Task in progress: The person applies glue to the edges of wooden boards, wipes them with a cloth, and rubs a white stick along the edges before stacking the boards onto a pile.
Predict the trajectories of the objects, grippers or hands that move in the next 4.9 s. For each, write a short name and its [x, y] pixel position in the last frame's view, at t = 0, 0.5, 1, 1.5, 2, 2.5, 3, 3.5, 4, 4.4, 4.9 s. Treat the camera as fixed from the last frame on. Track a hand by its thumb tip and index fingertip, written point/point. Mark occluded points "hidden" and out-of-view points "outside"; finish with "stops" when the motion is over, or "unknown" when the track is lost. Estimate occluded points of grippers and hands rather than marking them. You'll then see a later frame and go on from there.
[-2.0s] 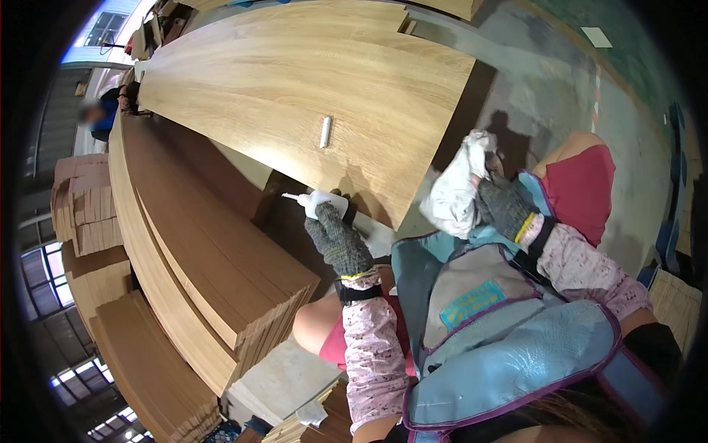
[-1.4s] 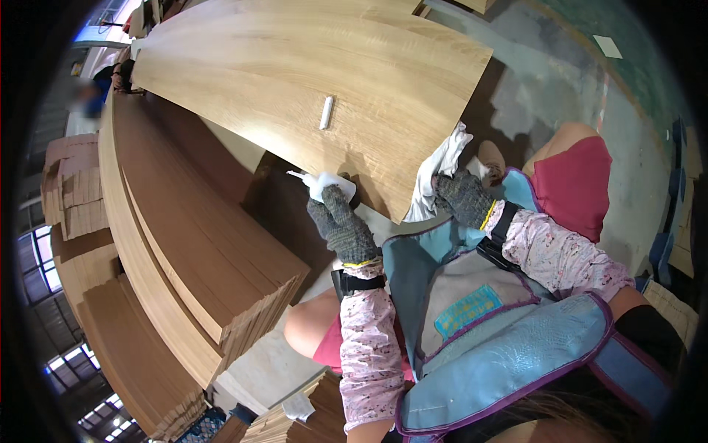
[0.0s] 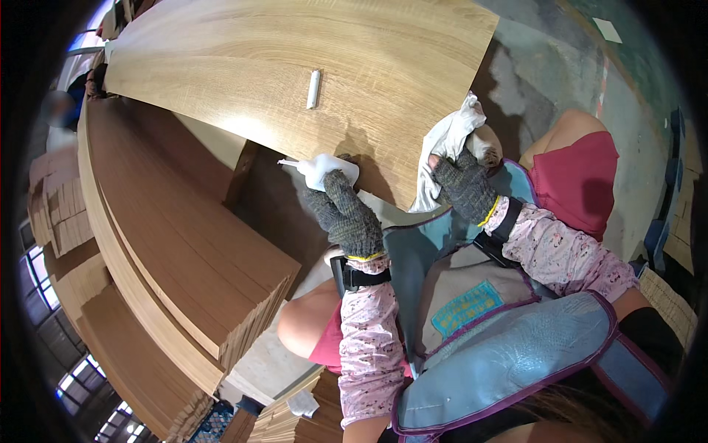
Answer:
white plastic glue bottle: [327, 171] [325, 179] [323, 181] [317, 177] [325, 171] [327, 183] [316, 193] [293, 181] [300, 169] stops
white cloth rag: [446, 144] [442, 147] [441, 146] [427, 172] [457, 148] [446, 154] [450, 158] [455, 164] [460, 172] [458, 167] [459, 176]
left hand: [327, 176]/[320, 168] [325, 183]/[318, 175] [327, 183]/[313, 180] [324, 182]/[309, 176] [321, 178]/[306, 175] [331, 183]/[318, 178] [312, 196]/[315, 180] [316, 186]/[295, 178] [320, 173]/[293, 170] [314, 171]/[291, 171] [321, 174]/[296, 173]
right hand: [429, 161]/[435, 159] [430, 178]/[429, 154] [426, 171]/[427, 158] [424, 190]/[417, 180] [444, 185]/[444, 167] [427, 194]/[432, 161] [429, 203]/[431, 176] [437, 215]/[432, 185] [446, 216]/[439, 197] [435, 198]/[433, 183] [439, 215]/[441, 205]

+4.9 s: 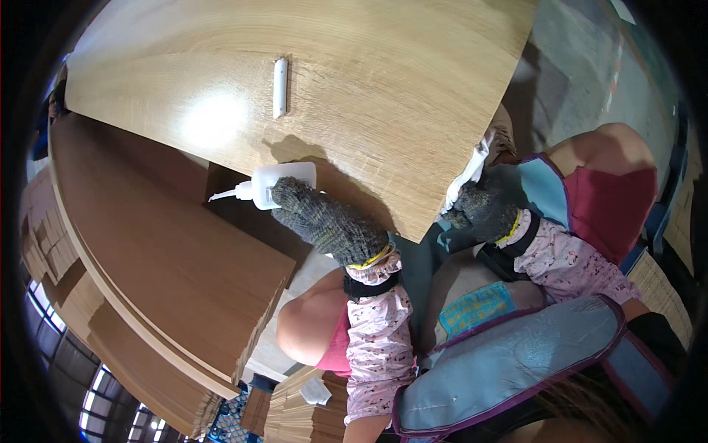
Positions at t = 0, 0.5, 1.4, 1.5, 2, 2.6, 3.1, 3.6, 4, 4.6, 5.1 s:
white cloth rag: [471, 168] [471, 166] [456, 149] [470, 133] [483, 141] [481, 138] [462, 170] [487, 131] [443, 197] [462, 159] [481, 116]
right hand: [447, 214]/[449, 203] [455, 197]/[452, 190] [457, 182]/[451, 177] [450, 190]/[449, 165] [456, 190]/[457, 163] [451, 197]/[459, 158] [440, 215]/[437, 188] [453, 191]/[453, 160] [419, 239]/[420, 210] [440, 203]/[442, 179] [437, 160]/[441, 140]

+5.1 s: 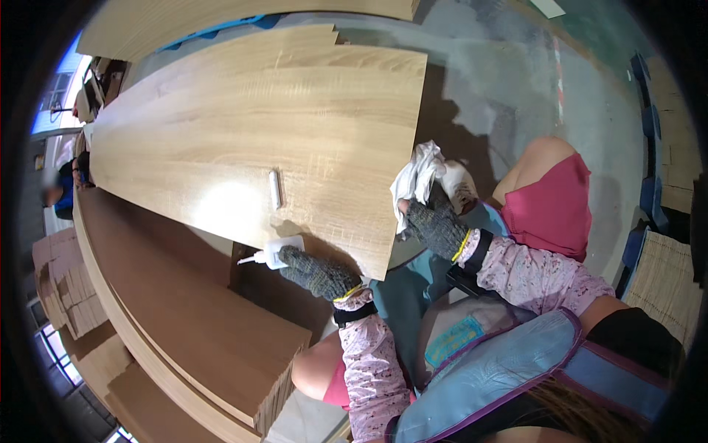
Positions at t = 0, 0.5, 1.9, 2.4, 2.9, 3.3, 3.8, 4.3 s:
white plastic glue bottle: [281, 250] [278, 248] hidden [369, 393] [396, 348] [375, 359] hidden hidden
white cloth rag: [420, 177] [445, 135] [336, 227] [355, 222] [351, 230] [351, 243] [366, 234] hidden
left hand: [303, 252]/[276, 254] [288, 248]/[283, 244] unknown
right hand: [394, 221]/[396, 205] [438, 163]/[437, 140] [367, 227]/[344, 206] [379, 232]/[360, 196] [372, 241]/[362, 220] [373, 251]/[362, 228] [401, 262]/[377, 237] [396, 221]/[380, 206]

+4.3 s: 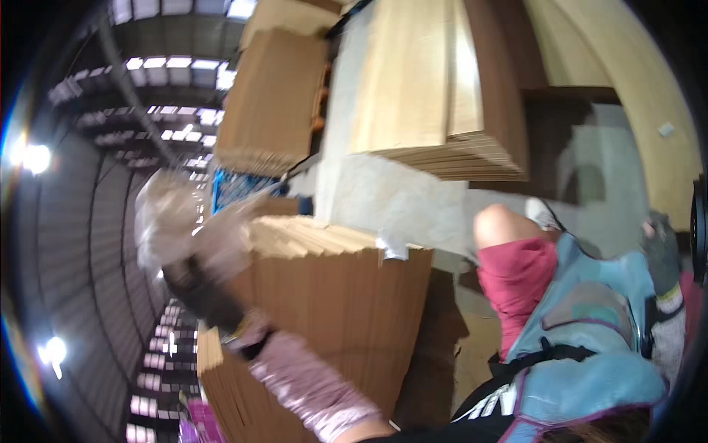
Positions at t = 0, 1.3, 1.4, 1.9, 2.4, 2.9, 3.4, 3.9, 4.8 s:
small white stick: [666, 130] [666, 130] [666, 130] [650, 148] [652, 236] [648, 257] [649, 266] hidden [672, 223]
thin metal scraper blade: hidden [592, 197] [590, 196] [597, 184] [631, 239] [637, 258] [632, 269] [627, 243] [603, 239]
left hand: [193, 255]/[184, 250] [595, 192]/[603, 195] [591, 188]/[599, 191] [595, 190]/[602, 198] [623, 243]/[625, 238] [631, 266]/[634, 257] [624, 271]/[619, 278] [621, 260]/[619, 263] [593, 263]/[605, 247]
right hand: [646, 235]/[650, 219] [637, 226]/[640, 207] [649, 201]/[651, 183] [650, 160]/[651, 147] [643, 254]/[647, 242] [642, 272]/[645, 260] [639, 278]/[643, 266] [692, 221]/[692, 222] [664, 209]/[660, 220]

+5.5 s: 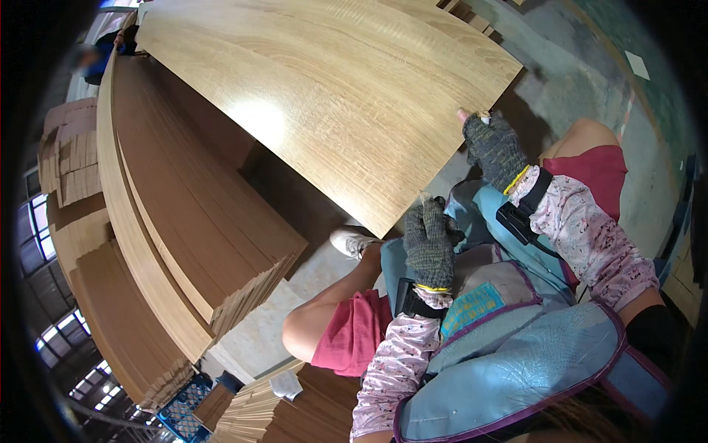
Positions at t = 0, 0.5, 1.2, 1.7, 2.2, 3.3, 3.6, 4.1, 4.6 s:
small white stick: [485, 117] [485, 117] [483, 118] [482, 120] [466, 146] [446, 195] [427, 213] [424, 213] [426, 203]
thin metal scraper blade: [425, 198] [427, 200] [423, 198] [426, 194] [412, 217] [402, 227] stops
left hand: [451, 226]/[433, 200] [448, 225]/[438, 202] [442, 218]/[437, 197] [448, 215]/[442, 199] [436, 250]/[425, 222] [419, 244]/[416, 234] [419, 245]/[417, 234] [418, 244]/[419, 239] [407, 237]/[420, 239]
right hand: [456, 113]/[466, 127] [456, 115]/[464, 128] [456, 115]/[461, 127] [454, 118]/[460, 128] [446, 155]/[451, 161] [445, 209]/[441, 191] [438, 224]/[425, 209] [431, 218]/[422, 203] [431, 213]/[426, 197]

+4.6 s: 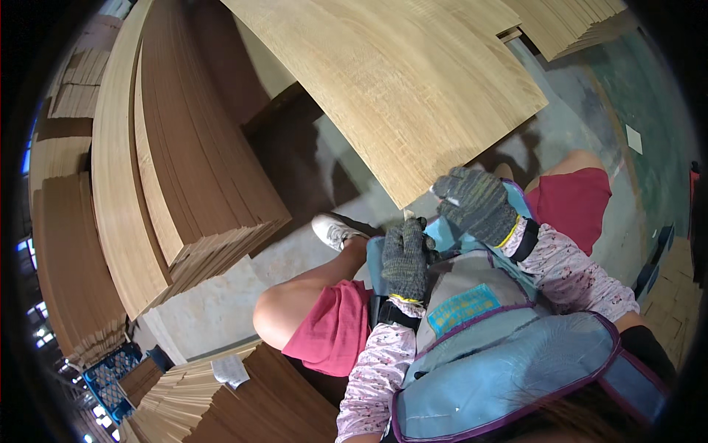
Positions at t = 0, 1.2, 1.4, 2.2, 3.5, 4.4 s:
small white stick: [440, 195] [492, 169] [464, 193] [473, 183] [487, 139] [487, 139]
thin metal scraper blade: [408, 215] [410, 215] [413, 214] [414, 215] [446, 187] [441, 189]
left hand: [414, 223]/[423, 231] [415, 223]/[423, 227] [418, 223]/[427, 228] [417, 224]/[426, 229] [461, 207]/[461, 198] [454, 207]/[452, 201]
right hand: [443, 205]/[442, 189] [476, 175]/[479, 162] [457, 192]/[457, 181] [462, 187]/[462, 170] [478, 140]/[481, 127] [478, 141]/[480, 127]

